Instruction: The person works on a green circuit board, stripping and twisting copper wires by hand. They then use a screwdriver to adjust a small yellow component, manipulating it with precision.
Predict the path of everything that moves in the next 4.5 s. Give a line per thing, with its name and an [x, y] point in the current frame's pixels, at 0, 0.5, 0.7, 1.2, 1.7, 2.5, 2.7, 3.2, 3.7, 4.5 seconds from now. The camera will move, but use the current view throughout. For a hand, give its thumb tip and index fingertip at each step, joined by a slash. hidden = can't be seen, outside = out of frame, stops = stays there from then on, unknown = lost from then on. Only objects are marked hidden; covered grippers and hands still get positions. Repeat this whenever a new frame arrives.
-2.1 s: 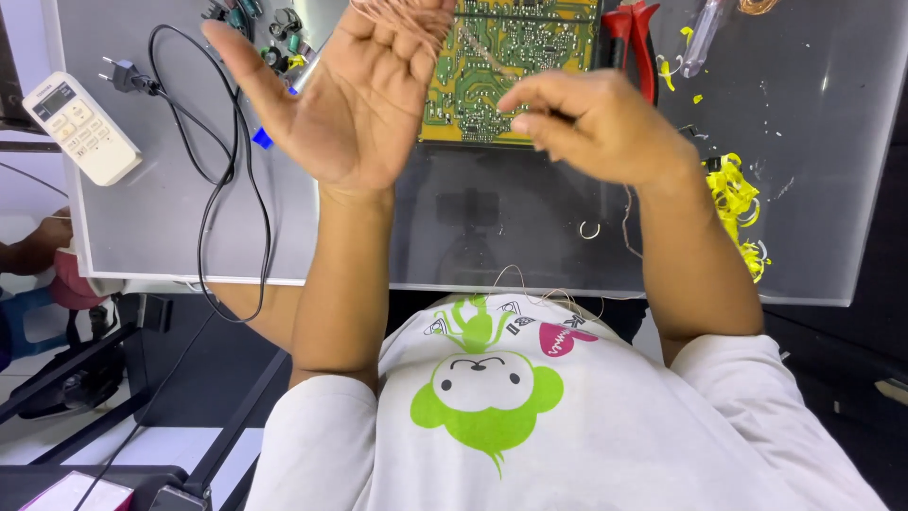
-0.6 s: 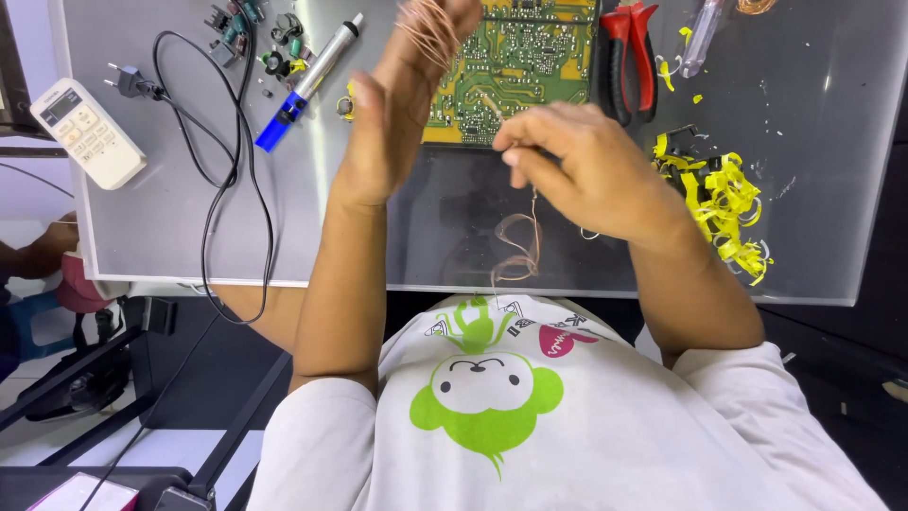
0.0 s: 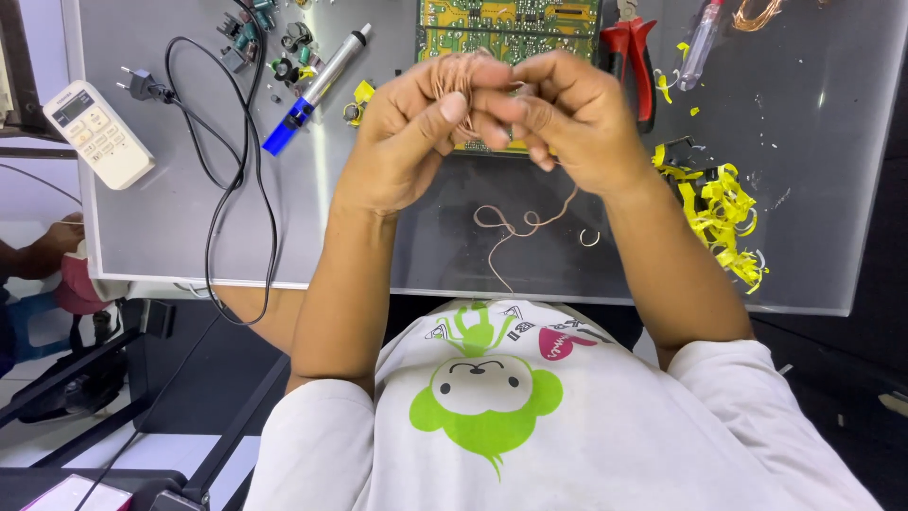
long copper wire coil: [457, 88] [483, 89] [516, 142] [451, 51] [398, 33] [500, 154] [499, 158] [502, 157] [502, 131] [505, 136]
left hand: [462, 105]/[503, 75] [515, 117]/[490, 127] [511, 160]/[539, 175] [466, 85]/[481, 81] [289, 54]/outside [480, 151]/[542, 148] [484, 159]/[537, 155] [513, 154]/[533, 140] [488, 105]/[516, 132] [521, 151]/[497, 112]
right hand: [512, 106]/[506, 84] [528, 145]/[527, 161] [535, 101]/[545, 88] [506, 185]/[493, 174] [506, 163]/[488, 153] [565, 123]/[488, 123] [548, 140]/[494, 121] [528, 136]/[501, 116] [523, 126]/[501, 100] [512, 114]/[513, 123]

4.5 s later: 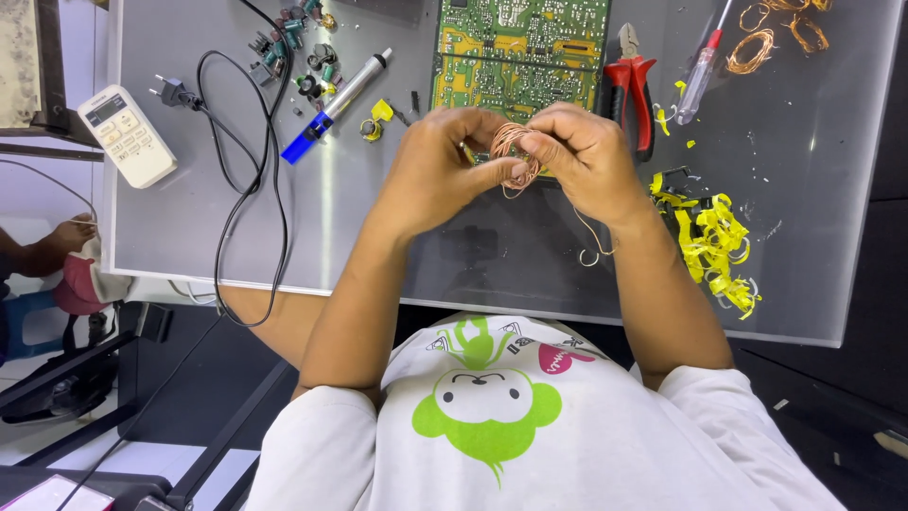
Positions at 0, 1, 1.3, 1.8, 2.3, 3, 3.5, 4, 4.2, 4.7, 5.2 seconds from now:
long copper wire coil: [515, 155] [520, 185] [513, 185] [497, 149] [504, 123] [517, 139] [517, 147] [526, 167] [536, 177] [519, 135] [517, 144]
left hand: [530, 169]/[509, 133] [491, 196]/[514, 162] [511, 193]/[508, 165] [481, 133]/[489, 147] [489, 126]/[486, 116] [528, 141]/[524, 134] [522, 152]/[501, 143] [520, 155]/[502, 165] [531, 169]/[509, 176] [506, 131]/[500, 130] [526, 160]/[521, 133]
right hand: [522, 136]/[523, 144] [506, 198]/[520, 195] [515, 195]/[515, 178] [557, 162]/[547, 149] [513, 160]/[516, 126] [536, 142]/[540, 139] [529, 147]/[536, 146] [550, 144]/[543, 152] [551, 127]/[543, 132] [517, 155]/[509, 124] [531, 146]/[521, 143]

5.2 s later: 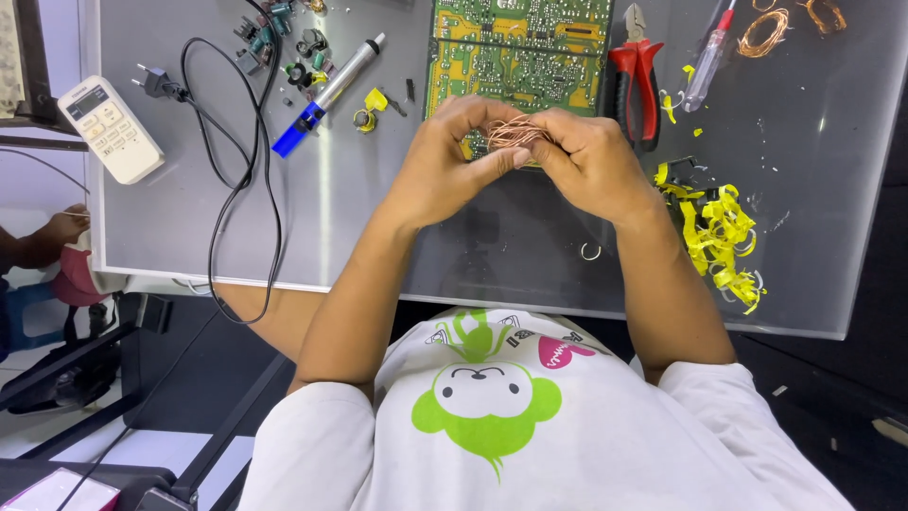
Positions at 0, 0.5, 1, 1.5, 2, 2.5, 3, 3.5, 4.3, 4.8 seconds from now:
long copper wire coil: [516, 136] [522, 146] [534, 149] [533, 143] [536, 121] [528, 113] [517, 115] stops
left hand: [526, 154]/[521, 125] [515, 132]/[524, 117] [527, 143]/[524, 122] [522, 133]/[520, 110] [528, 117]/[522, 100] [523, 108]/[513, 92] [513, 106]/[501, 97] [505, 103]/[493, 93] [505, 100]/[507, 88] [514, 120]/[512, 100]
right hand: [532, 138]/[521, 134] [560, 131]/[550, 124] [542, 124]/[538, 116] [543, 137]/[536, 125] [527, 141]/[526, 100] [544, 114]/[543, 99] [540, 105]/[550, 105] [573, 94]/[568, 91] [523, 121]/[521, 117] [531, 115]/[529, 113]

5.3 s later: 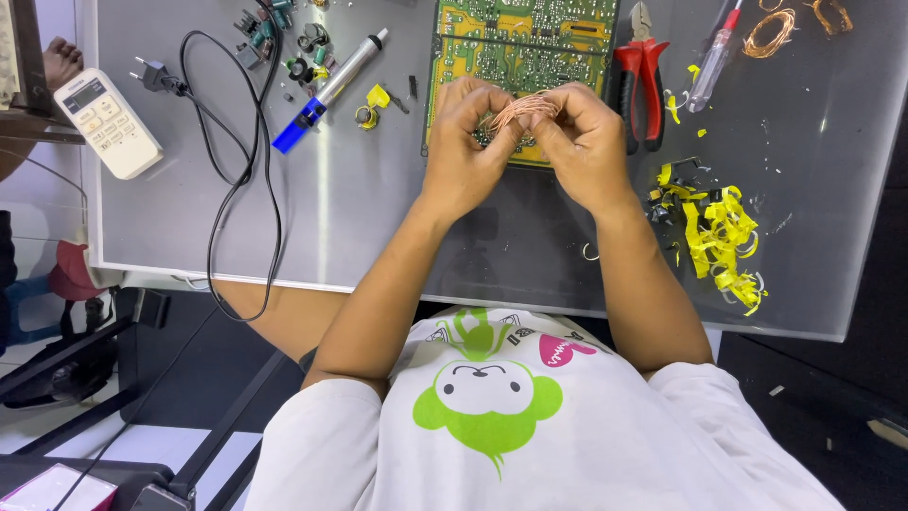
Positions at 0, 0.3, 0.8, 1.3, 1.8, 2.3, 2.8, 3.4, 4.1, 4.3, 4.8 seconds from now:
long copper wire coil: [522, 112] [516, 103] [514, 98] [513, 111] [507, 143] [503, 123] [512, 115] [517, 114] [511, 121] [511, 133] [519, 140]
left hand: [526, 115]/[511, 123] [524, 113]/[527, 113] [526, 108]/[519, 116] [522, 117]/[511, 86] [501, 140]/[510, 126] [504, 115]/[499, 97] [506, 114]/[509, 95] [514, 122]/[497, 89] [514, 119]/[517, 100] [515, 130]/[519, 116] [519, 124]/[521, 111]
right hand: [531, 114]/[533, 114] [533, 107]/[542, 93] [529, 111]/[534, 103] [552, 110]/[543, 110] [539, 108]/[547, 114] [518, 120]/[513, 115] [526, 131]/[525, 117] [525, 116]/[533, 118] [543, 110]/[544, 116] [540, 119]/[540, 118] [541, 119]/[539, 105]

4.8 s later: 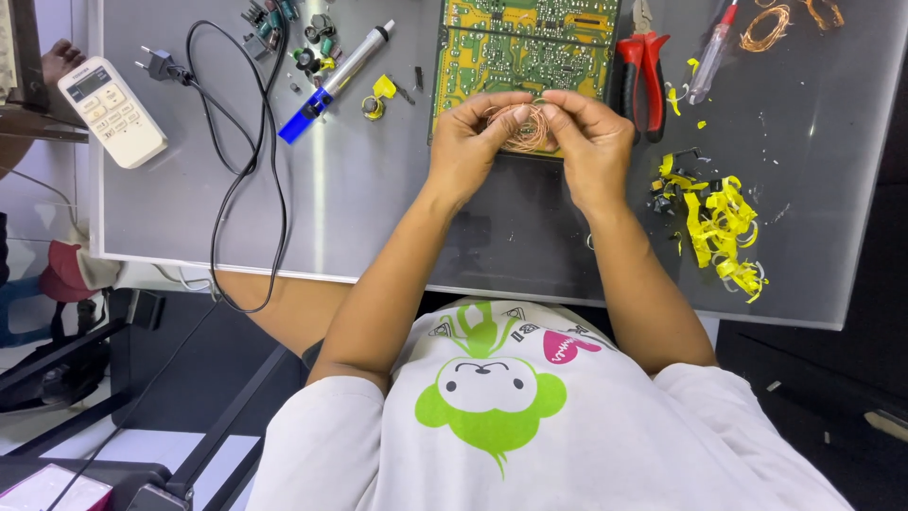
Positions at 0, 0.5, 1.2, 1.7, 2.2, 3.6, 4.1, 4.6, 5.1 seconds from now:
long copper wire coil: [526, 128] [522, 136] [535, 110] [766, 29] hidden [740, 33] stops
screwdriver with clear and red handle: [721, 31] [721, 31] [721, 31] [721, 31] [721, 31] [699, 53] [553, 95] [557, 80] [542, 174]
small round yellow-taped component: [372, 106] [372, 106] [372, 106] [372, 106] [372, 106] [372, 106] [373, 109] [436, 119] [484, 142]
left hand: [526, 111]/[528, 99] [537, 107]/[531, 97] [526, 117]/[513, 99] [509, 152]/[442, 78] [506, 149]/[450, 79] [265, 111]/[231, 103] [393, 121]/[364, 94] [440, 135]/[427, 89] [487, 162]/[475, 109]
right hand: [547, 108]/[545, 94] [545, 114]/[550, 107] [561, 94]/[566, 88] [797, 19]/[791, 21] [709, 18]/outside [716, 62]/[723, 40] [563, 120]/[577, 74] [576, 100]/[586, 66] [552, 162]/[542, 138]

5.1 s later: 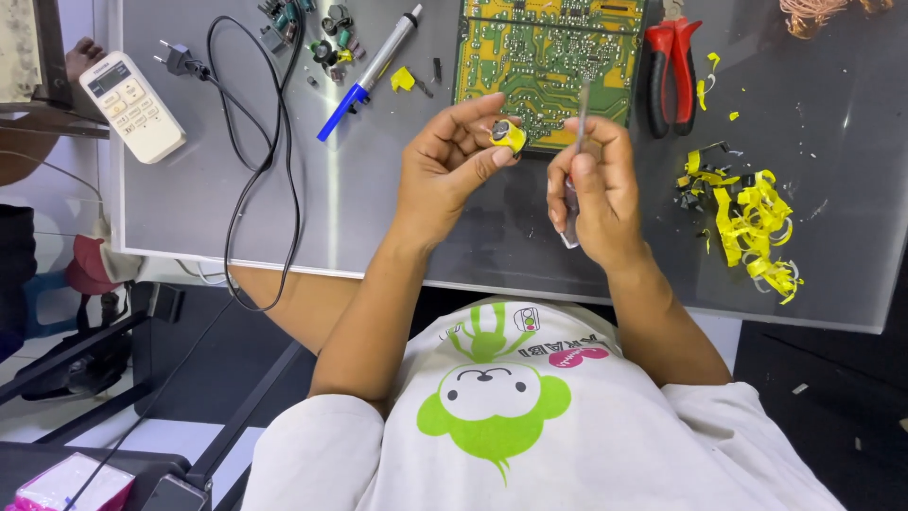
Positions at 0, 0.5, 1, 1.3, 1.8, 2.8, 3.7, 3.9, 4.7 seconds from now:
screwdriver with clear and red handle: [576, 170] [562, 241] [575, 227] [568, 241] [573, 247] [572, 237] [560, 231] [552, 224] [562, 229]
small round yellow-taped component: [508, 136] [516, 144] [525, 152] [526, 153] [524, 157] [524, 156] [526, 149] [525, 142] [531, 125]
left hand: [511, 157]/[499, 101] [509, 155]/[506, 119] [512, 154]/[524, 123] [514, 155]/[523, 128] [508, 158]/[522, 129] [517, 163]/[520, 131] [525, 159]/[518, 123] [529, 149]/[521, 119] [534, 145]/[523, 118]
right hand: [580, 157]/[570, 131] [559, 198]/[544, 139] [571, 185]/[549, 149] [552, 208]/[546, 149] [554, 206]/[542, 150] [557, 189]/[537, 151] [552, 184]/[540, 145] [547, 175]/[540, 134] [549, 181]/[545, 130]

